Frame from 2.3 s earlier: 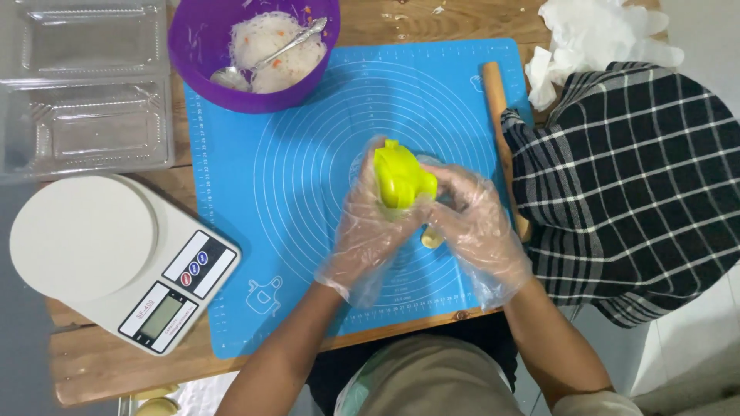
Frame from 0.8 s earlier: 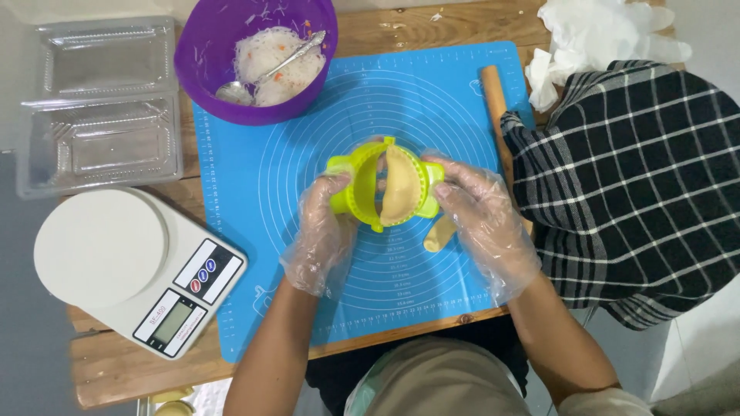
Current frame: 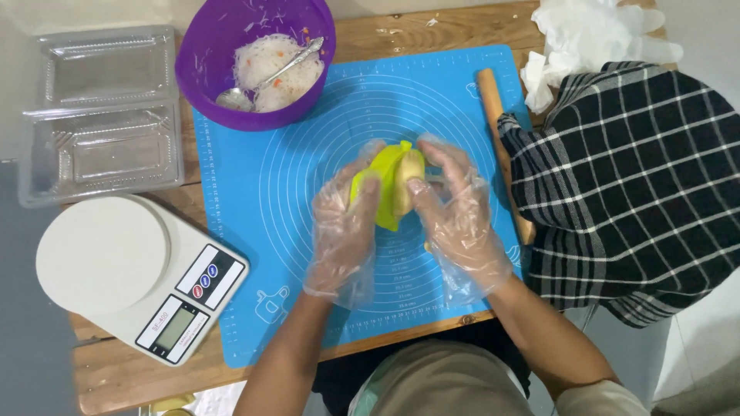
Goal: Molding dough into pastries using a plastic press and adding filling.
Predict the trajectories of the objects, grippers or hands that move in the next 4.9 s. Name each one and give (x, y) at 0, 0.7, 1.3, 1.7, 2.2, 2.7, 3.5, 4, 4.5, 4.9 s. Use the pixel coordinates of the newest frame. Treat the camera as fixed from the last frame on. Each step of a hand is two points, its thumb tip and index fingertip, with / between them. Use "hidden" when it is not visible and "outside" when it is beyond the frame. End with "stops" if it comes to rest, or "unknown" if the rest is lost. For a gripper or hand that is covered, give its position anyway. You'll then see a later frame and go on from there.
lime green plastic dumpling press: (385, 185) (396, 179) (403, 175) (387, 171) (364, 168) (365, 160) (352, 194) (352, 194) (352, 194) hidden
half-moon filled pastry: (409, 181) (411, 175) (411, 172) (412, 171) (420, 176) (448, 195) (366, 332) (296, 413) outside outside
left hand: (385, 167)/(390, 153) (406, 192)/(407, 181) (411, 198)/(398, 174) (394, 189)/(373, 148) (331, 166)/(330, 139) (343, 163)/(314, 140) (367, 350)/(339, 344) outside outside/(218, 415) outside
right hand: (407, 185)/(419, 145) (404, 175)/(402, 147) (409, 166)/(408, 153) (426, 150)/(413, 138) (447, 148)/(432, 136) (466, 183)/(459, 148) (397, 305)/(362, 290) (319, 383)/(283, 379) (246, 395)/(220, 390) (259, 387)/(245, 383)

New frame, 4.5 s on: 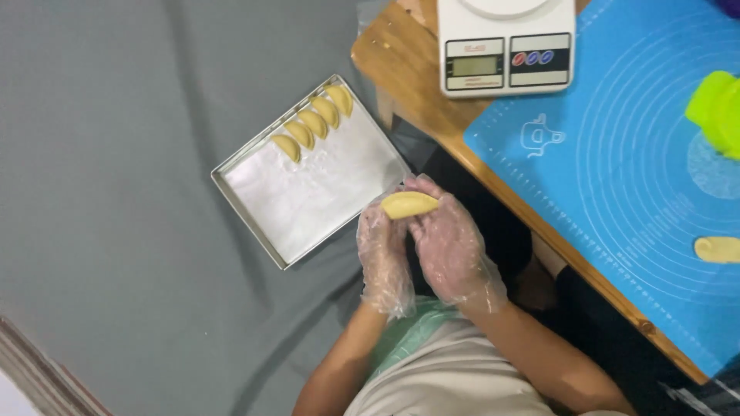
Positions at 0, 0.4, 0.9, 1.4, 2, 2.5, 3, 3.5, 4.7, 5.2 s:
half-moon filled pastry: (409, 205) (344, 209) (275, 182) stops
left hand: (383, 200)/(390, 196) (319, 203)/(323, 195) (261, 171)/(259, 174) (263, 174)/(263, 180) (268, 173)/(266, 179) (264, 179)/(261, 182) (270, 186)/(264, 190) (255, 185)/(258, 190) (259, 179)/(260, 184) (259, 186)/(258, 186)
right hand: (448, 198)/(420, 178) (408, 210)/(389, 198) (401, 236)/(381, 229) (400, 234)/(381, 228) (405, 235)/(386, 230) (405, 237)/(386, 234) (407, 245)/(391, 233) (407, 241)/(383, 237) stops

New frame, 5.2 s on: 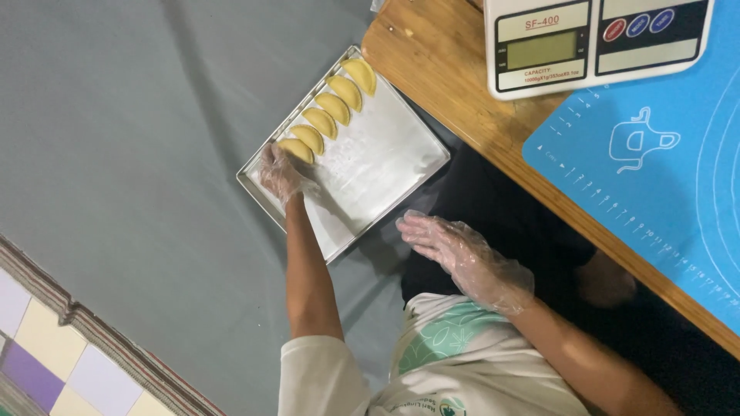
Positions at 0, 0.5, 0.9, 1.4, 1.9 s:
left hand: (279, 146)/(277, 146) (310, 157)/(280, 145) (283, 145)/(271, 144) (279, 146)/(269, 142) (275, 146)/(271, 143)

